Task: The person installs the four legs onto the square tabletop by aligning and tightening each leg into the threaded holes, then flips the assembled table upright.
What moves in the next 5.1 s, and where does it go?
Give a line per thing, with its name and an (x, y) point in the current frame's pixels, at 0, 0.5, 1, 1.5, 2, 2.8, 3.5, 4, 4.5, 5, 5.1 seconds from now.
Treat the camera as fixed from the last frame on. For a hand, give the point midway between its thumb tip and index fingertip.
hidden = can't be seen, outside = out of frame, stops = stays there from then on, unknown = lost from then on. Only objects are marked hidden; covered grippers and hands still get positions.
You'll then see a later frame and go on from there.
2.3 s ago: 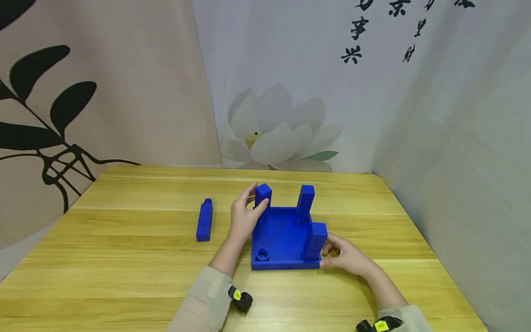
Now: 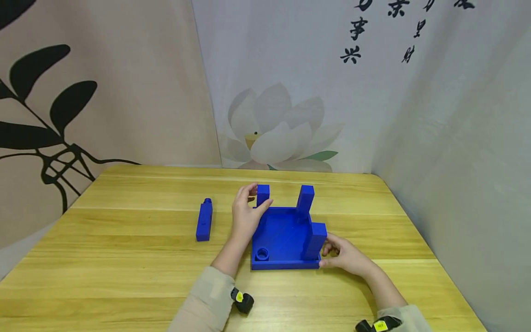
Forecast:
left hand: (260, 191) (260, 191) (261, 191) (261, 191) (256, 199) (252, 229) (251, 245) (250, 243) (245, 238) (241, 234) (241, 234)
right hand: (312, 251) (313, 252) (313, 252) (313, 251) (313, 252) (311, 250) (312, 251) (309, 250) (307, 247) (307, 237) (308, 233)

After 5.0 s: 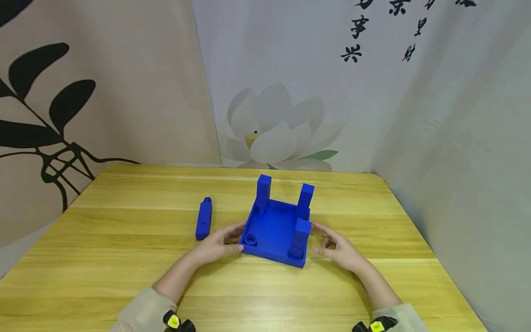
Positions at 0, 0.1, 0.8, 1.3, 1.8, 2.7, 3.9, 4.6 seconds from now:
blue square table leg: (263, 193) (264, 191) (267, 186) (272, 185) (279, 186) (291, 196) (300, 201) (300, 201)
left hand: (241, 233) (240, 233) (236, 226) (236, 223) (234, 218) (236, 213) (245, 213) (243, 214)
right hand: (307, 236) (308, 232) (304, 217) (305, 219) (309, 228) (310, 250) stops

